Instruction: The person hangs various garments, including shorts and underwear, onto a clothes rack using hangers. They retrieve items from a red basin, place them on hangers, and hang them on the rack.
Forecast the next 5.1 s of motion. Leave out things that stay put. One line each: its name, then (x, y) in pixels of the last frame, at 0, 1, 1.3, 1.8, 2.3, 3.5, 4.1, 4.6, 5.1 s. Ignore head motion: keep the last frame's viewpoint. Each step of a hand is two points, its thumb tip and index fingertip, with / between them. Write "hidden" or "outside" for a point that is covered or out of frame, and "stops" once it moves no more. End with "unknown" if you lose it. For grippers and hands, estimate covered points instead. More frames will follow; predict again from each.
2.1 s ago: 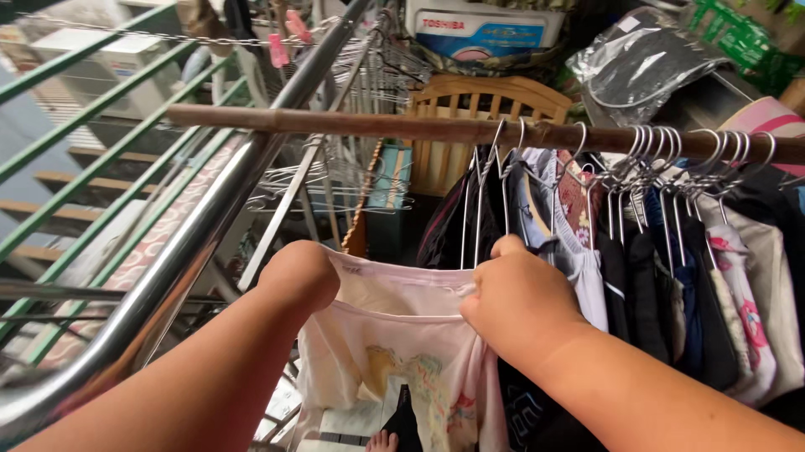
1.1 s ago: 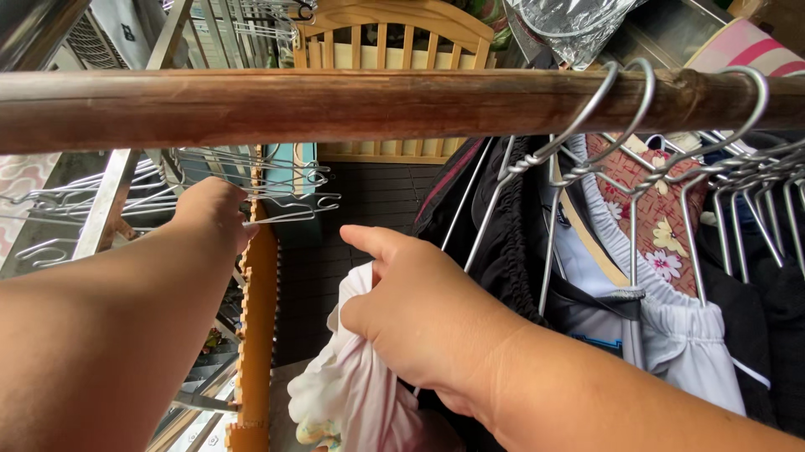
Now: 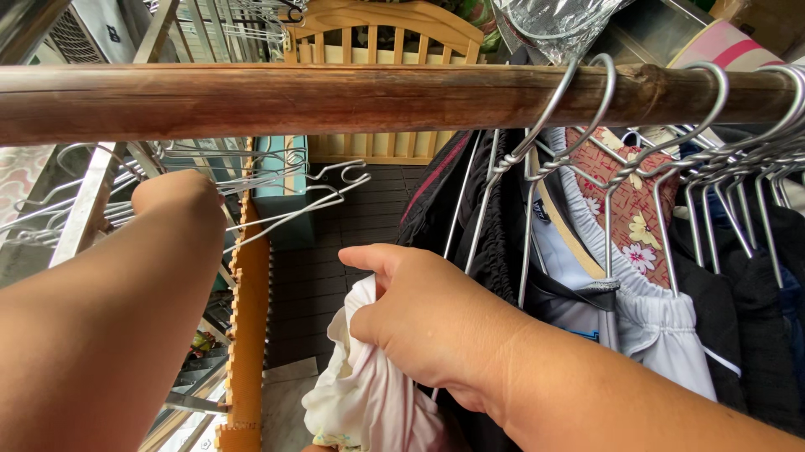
pale pink printed shirt: (367, 389) (414, 441) outside outside outside outside outside outside outside
wire hanger: (239, 226) (206, 300) (230, 382) outside outside outside (230, 444) outside outside
wire hanger: (145, 213) (129, 240) outside (118, 375) (114, 322) (72, 357) (127, 337) (130, 298) (141, 301)
left hand: (201, 191)/(204, 183) (236, 312)/(253, 303) (257, 412)/(269, 388) outside outside outside outside outside outside
right hand: (360, 328)/(343, 262) (417, 359)/(396, 315) outside/(430, 400) outside outside outside outside outside outside

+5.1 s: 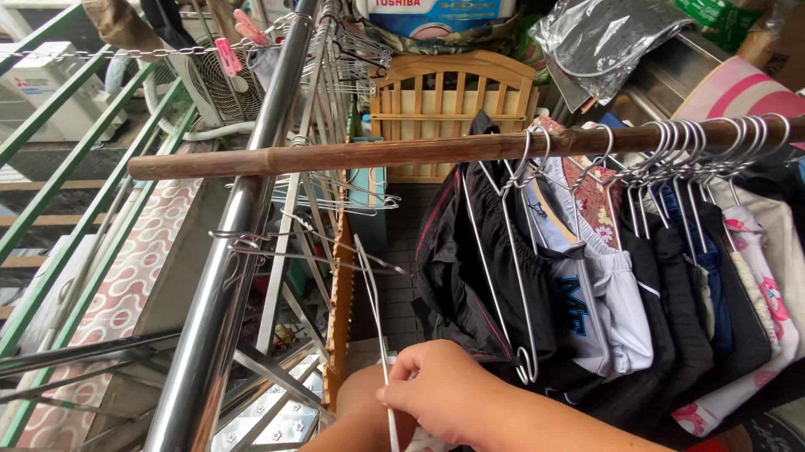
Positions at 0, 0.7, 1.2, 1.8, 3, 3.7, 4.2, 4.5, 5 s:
pale pink printed shirt: (428, 441) (470, 418) (476, 428) outside outside outside outside outside outside
wire hanger: (381, 352) (492, 338) (457, 345) (516, 427) (560, 424) outside (468, 421) (456, 428) outside
wire hanger: (302, 251) (311, 254) (353, 268) hidden hidden hidden hidden hidden hidden
left hand: (407, 385)/(407, 386) (325, 243)/(350, 262) (403, 349)/(393, 379) (424, 395)/(437, 398) (483, 413)/(471, 442) (475, 412)/(440, 419) (489, 388)/(448, 435) (463, 406)/(429, 451) outside
right hand: (389, 388)/(398, 398) (493, 363)/(487, 371) (498, 354)/(498, 368) outside (782, 431)/(757, 396) (765, 389)/(766, 393) (687, 432)/(698, 425) (689, 374)/(671, 369) (611, 405)/(602, 416)

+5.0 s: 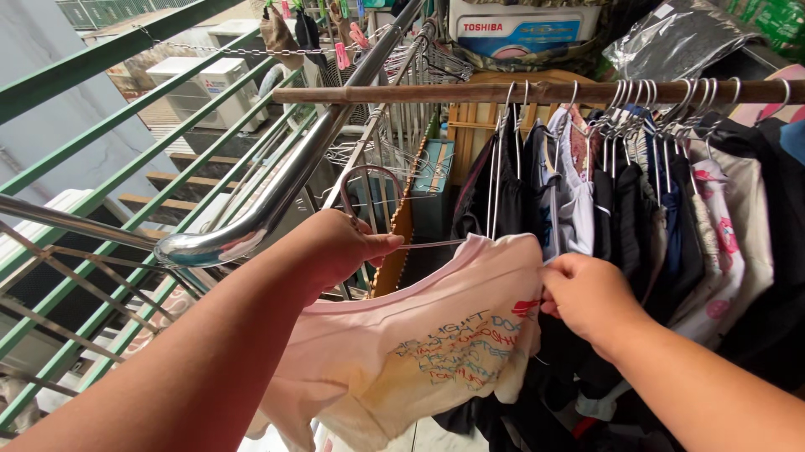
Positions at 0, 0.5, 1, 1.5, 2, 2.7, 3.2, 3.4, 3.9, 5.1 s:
pale pink printed shirt: (402, 345) (380, 342) (348, 337) (416, 290) (447, 264) (470, 279) (520, 275) stops
wire hanger: (377, 249) (316, 241) (333, 239) (435, 188) (454, 153) (499, 145) hidden hidden hidden hidden
left hand: (399, 241)/(376, 264) (351, 220)/(336, 252) (341, 240)/(335, 259) (424, 193)/(429, 208) (438, 154)/(448, 163) (483, 175)/(468, 166) outside/(775, 438) outside outside outside
right hand: (542, 267)/(537, 280) (552, 268)/(546, 278) (520, 303)/(517, 316) (506, 278)/(503, 286) (520, 260)/(515, 268) (565, 307)/(558, 314) outside outside outside outside

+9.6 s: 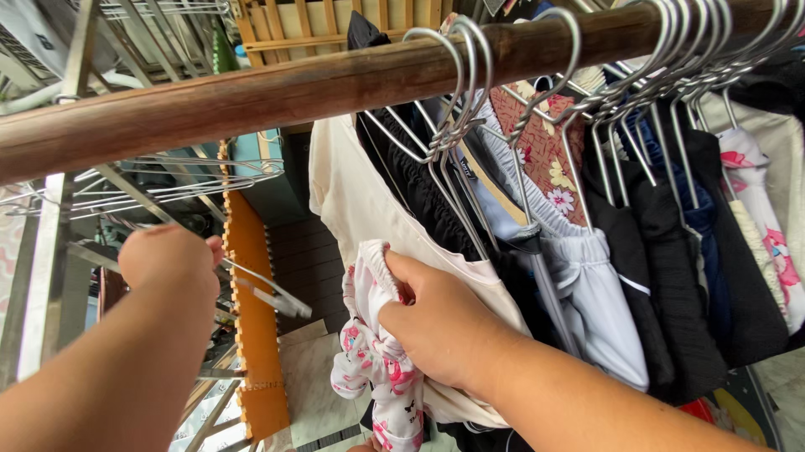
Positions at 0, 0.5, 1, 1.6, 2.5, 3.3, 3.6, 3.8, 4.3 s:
white shorts with pink print: (380, 345) outside outside outside outside outside (327, 389) (334, 372) outside
wire hanger: (220, 270) (183, 398) outside outside outside (180, 353) (243, 201) (261, 157) hidden
left hand: (173, 235)/(177, 226) (178, 365)/(151, 349) outside outside outside (205, 343)/(224, 364) (266, 209)/(286, 235) (290, 188)/(302, 206) (636, 390)/(671, 335)
right hand: (385, 312)/(363, 277) (437, 444)/(383, 399) outside outside outside outside outside outside outside

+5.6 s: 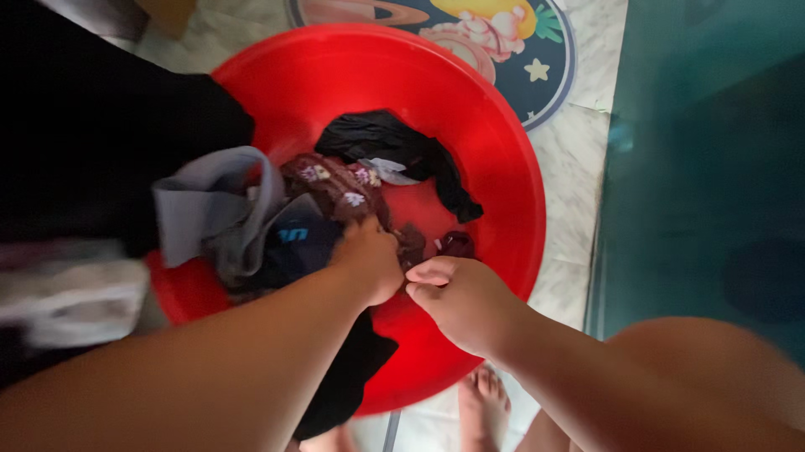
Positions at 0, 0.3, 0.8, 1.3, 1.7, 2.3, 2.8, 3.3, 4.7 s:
maroon floral shorts: (342, 191) (359, 203) (472, 262) hidden hidden hidden hidden hidden hidden
left hand: (391, 262)/(394, 242) (389, 226)/(389, 215) (465, 215)/(477, 209) outside unknown
right hand: (412, 288)/(410, 278) (416, 285)/(417, 280) (446, 294)/(446, 275) unknown

